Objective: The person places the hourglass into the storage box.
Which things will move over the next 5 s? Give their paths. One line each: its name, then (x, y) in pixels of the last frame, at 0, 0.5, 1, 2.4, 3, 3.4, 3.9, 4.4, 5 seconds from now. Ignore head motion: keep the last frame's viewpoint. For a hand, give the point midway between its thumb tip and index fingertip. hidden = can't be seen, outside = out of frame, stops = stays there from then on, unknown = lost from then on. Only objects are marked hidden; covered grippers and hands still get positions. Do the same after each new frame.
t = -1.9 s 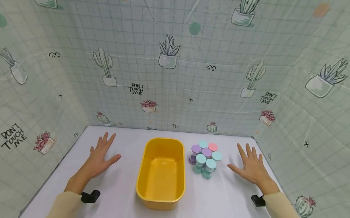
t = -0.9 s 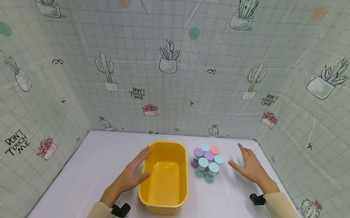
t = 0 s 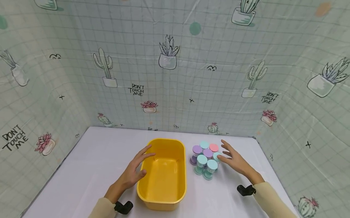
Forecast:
pink hourglass: (213, 150) (213, 150) (213, 149) (216, 140) (209, 129) (192, 129) (172, 139) (162, 150) (158, 157)
right hand: (220, 147) (217, 144) (212, 145) (216, 133) (208, 124) (191, 123) (171, 134) (161, 146) (158, 152)

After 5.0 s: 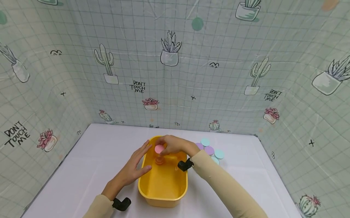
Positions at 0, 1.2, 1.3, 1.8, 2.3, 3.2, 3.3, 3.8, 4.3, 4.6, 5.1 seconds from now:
right hand: (159, 150) (159, 149) (159, 148) (169, 138) (198, 139) (223, 150) (223, 150) (220, 152) (218, 154) (217, 155) (221, 149)

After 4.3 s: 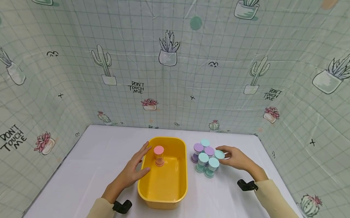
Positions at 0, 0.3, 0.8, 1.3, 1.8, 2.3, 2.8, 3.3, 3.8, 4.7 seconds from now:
teal hourglass: (218, 157) (218, 158) (221, 153) (220, 141) (204, 131) (185, 136) (175, 146) (171, 153) (170, 156) (170, 157)
right hand: (217, 154) (217, 155) (220, 149) (220, 137) (204, 127) (183, 132) (174, 143) (170, 150) (170, 153) (170, 153)

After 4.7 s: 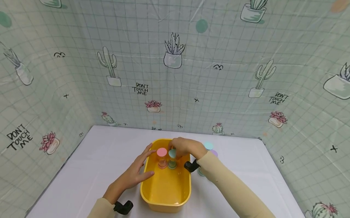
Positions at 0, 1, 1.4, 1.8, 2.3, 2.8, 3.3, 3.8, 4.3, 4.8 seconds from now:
teal hourglass: (215, 173) (215, 173) (215, 173) (215, 173) (214, 172) (213, 172) (216, 174) (219, 170) (207, 159) (183, 157)
right hand: (173, 155) (214, 140) (219, 154) (217, 163) (215, 165) (214, 165) (216, 167) (217, 165) (207, 155) (182, 153)

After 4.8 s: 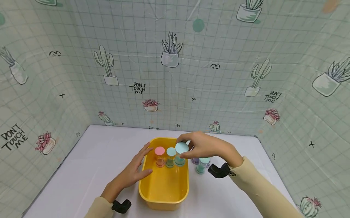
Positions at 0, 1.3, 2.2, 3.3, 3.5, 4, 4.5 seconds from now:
teal hourglass: (180, 154) (157, 169) stops
right hand: (179, 151) (157, 166) (158, 166) (166, 151) (177, 142) (200, 131) (206, 133)

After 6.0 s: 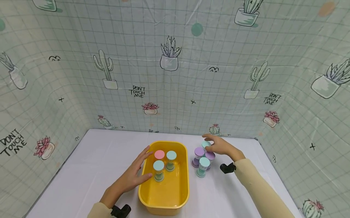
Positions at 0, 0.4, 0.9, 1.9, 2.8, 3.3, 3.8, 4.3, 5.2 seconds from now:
teal hourglass: (206, 147) (206, 146) (206, 144) (195, 136) (179, 147) (174, 156) (173, 162) (171, 167) (171, 170)
right hand: (205, 142) (203, 143) (203, 140) (193, 131) (176, 144) (171, 153) (170, 161) (169, 166) (170, 169)

